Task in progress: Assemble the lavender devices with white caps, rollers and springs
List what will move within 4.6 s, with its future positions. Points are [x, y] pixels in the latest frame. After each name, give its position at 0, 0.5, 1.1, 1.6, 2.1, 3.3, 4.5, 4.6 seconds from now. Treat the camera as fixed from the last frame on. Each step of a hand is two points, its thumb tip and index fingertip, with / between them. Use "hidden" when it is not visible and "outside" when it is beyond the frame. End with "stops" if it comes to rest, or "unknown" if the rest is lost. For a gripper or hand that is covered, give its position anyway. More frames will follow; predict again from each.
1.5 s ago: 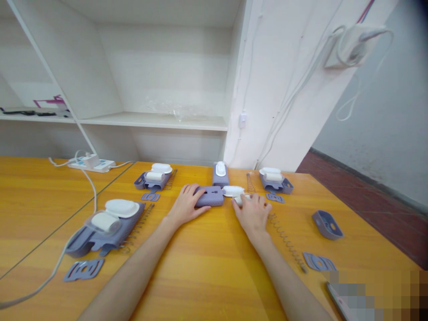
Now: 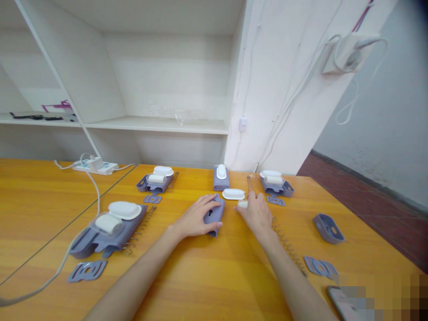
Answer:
lavender device body: [215, 216] [209, 210] [212, 206] [211, 203] stops
white roller: [243, 205] [247, 200] [235, 194] [227, 199] [230, 204] stops
left hand: [220, 226]/[221, 205] [215, 203]/[206, 195] [224, 221]/[220, 198] [222, 215]/[218, 196] [220, 216]/[217, 198] [222, 217]/[217, 194] [223, 217]/[216, 190] [223, 217]/[217, 190]
right hand: [239, 206]/[248, 197] [245, 198]/[247, 194] [239, 190]/[241, 193] [226, 201]/[227, 191] [229, 200]/[233, 195] [227, 200]/[230, 196] stops

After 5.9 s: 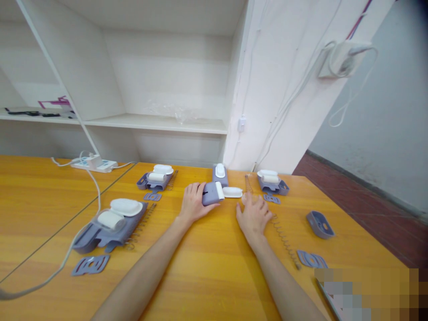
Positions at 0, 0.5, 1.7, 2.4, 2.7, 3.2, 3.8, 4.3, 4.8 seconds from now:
lavender device body: [209, 194] [210, 196] [212, 199] [212, 201] [215, 203] [212, 204] [216, 203] [217, 207] [216, 209]
white roller: [219, 190] [222, 192] [226, 198] [225, 200] [228, 202] [225, 204] [231, 204] hidden hidden
white oval cap: [232, 192] [232, 192] [232, 192] [232, 192] [232, 192] [234, 196] [236, 194] [221, 198] [215, 198]
left hand: [218, 204]/[208, 184] [220, 207]/[211, 185] [222, 214]/[215, 188] [221, 214]/[215, 191] [223, 216]/[216, 192] [220, 218]/[215, 196] [219, 213]/[217, 191] [223, 215]/[219, 188] [214, 202]/[216, 193]
right hand: [240, 203]/[249, 194] [227, 208]/[232, 188] [232, 199]/[234, 190] [223, 206]/[227, 192] [232, 199]/[229, 194] [234, 204]/[235, 192] [237, 197]/[241, 191] [225, 204]/[221, 192] [226, 203]/[221, 190]

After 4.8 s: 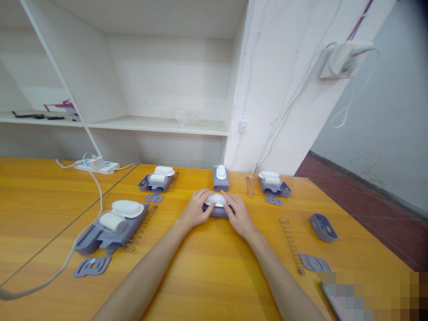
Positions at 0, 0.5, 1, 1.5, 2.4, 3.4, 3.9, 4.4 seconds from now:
lavender device body: [217, 210] [218, 210] [218, 207] [219, 206] [218, 204] [221, 205] [219, 196] [219, 196]
white oval cap: [216, 200] [216, 200] [218, 198] [219, 198] [219, 195] [221, 196] [220, 191] [220, 191]
long metal spring: [291, 245] [291, 245] [291, 245] [291, 245] [291, 248] [235, 228] [240, 195] [239, 201]
lavender slotted plate: [315, 264] [315, 264] [315, 264] [315, 264] hidden hidden [229, 227] [223, 217]
left hand: [215, 204]/[217, 194] [213, 204]/[216, 195] [218, 213]/[210, 197] [219, 212]/[210, 200] [219, 208]/[209, 198] [219, 207]/[211, 193] [234, 235]/[226, 225] [228, 224]/[222, 216]
right hand: [226, 205]/[222, 192] [222, 205]/[224, 196] [225, 204]/[226, 195] [224, 205]/[226, 194] [273, 220]/[281, 207] [237, 219]/[232, 205] [237, 195]/[238, 190] [237, 197]/[236, 198]

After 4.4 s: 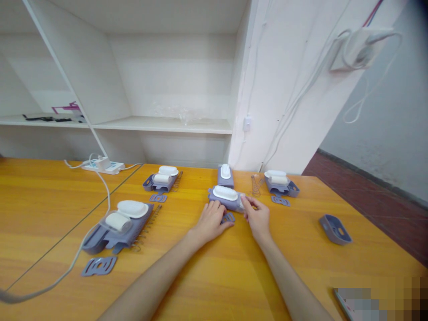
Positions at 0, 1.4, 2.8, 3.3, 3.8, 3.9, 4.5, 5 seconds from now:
long metal spring: [245, 202] [241, 204] [243, 208] [240, 213] [243, 212] [242, 213] [250, 208] [245, 209]
lavender slotted plate: [228, 218] [228, 203] stops
left hand: [234, 225]/[227, 216] [231, 204]/[230, 197] stops
right hand: [243, 198]/[242, 199] [236, 201]/[238, 200] [230, 206]/[231, 200] [231, 208]/[228, 201] [233, 207]/[231, 200] [232, 208]/[230, 201] [234, 205]/[237, 197] [233, 206]/[233, 199]

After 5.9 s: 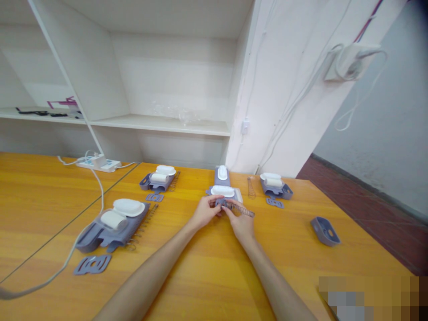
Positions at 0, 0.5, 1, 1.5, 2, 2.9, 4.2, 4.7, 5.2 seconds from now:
long metal spring: [239, 209] [243, 207] [246, 205] [245, 200] [244, 201] [221, 197] [228, 203] [234, 200] [240, 196]

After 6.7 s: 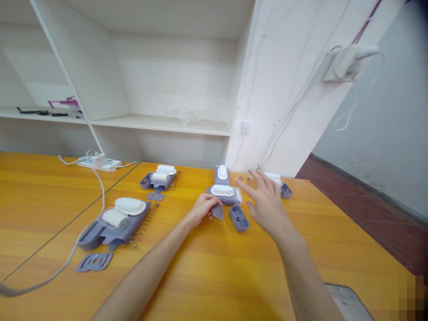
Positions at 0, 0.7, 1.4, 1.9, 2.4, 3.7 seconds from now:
long metal spring: [227, 194] [243, 189] [240, 196] [238, 200] [235, 203] [191, 192]
lavender slotted plate: [218, 211] [246, 171] [244, 182] [245, 188] [239, 195] [205, 197]
lavender oval end cap: [239, 218] [240, 219] [231, 214] [230, 214] [229, 214] [177, 186]
left hand: [219, 202]/[222, 206] [238, 230]/[238, 214] [232, 221]/[229, 210] [232, 221]/[229, 209] [232, 223]/[229, 207] [180, 175]/[180, 177]
right hand: [252, 197]/[239, 180] [238, 191]/[236, 193] [234, 208]/[231, 201] [232, 210]/[232, 208] [231, 213]/[230, 210] [234, 207]/[236, 192]

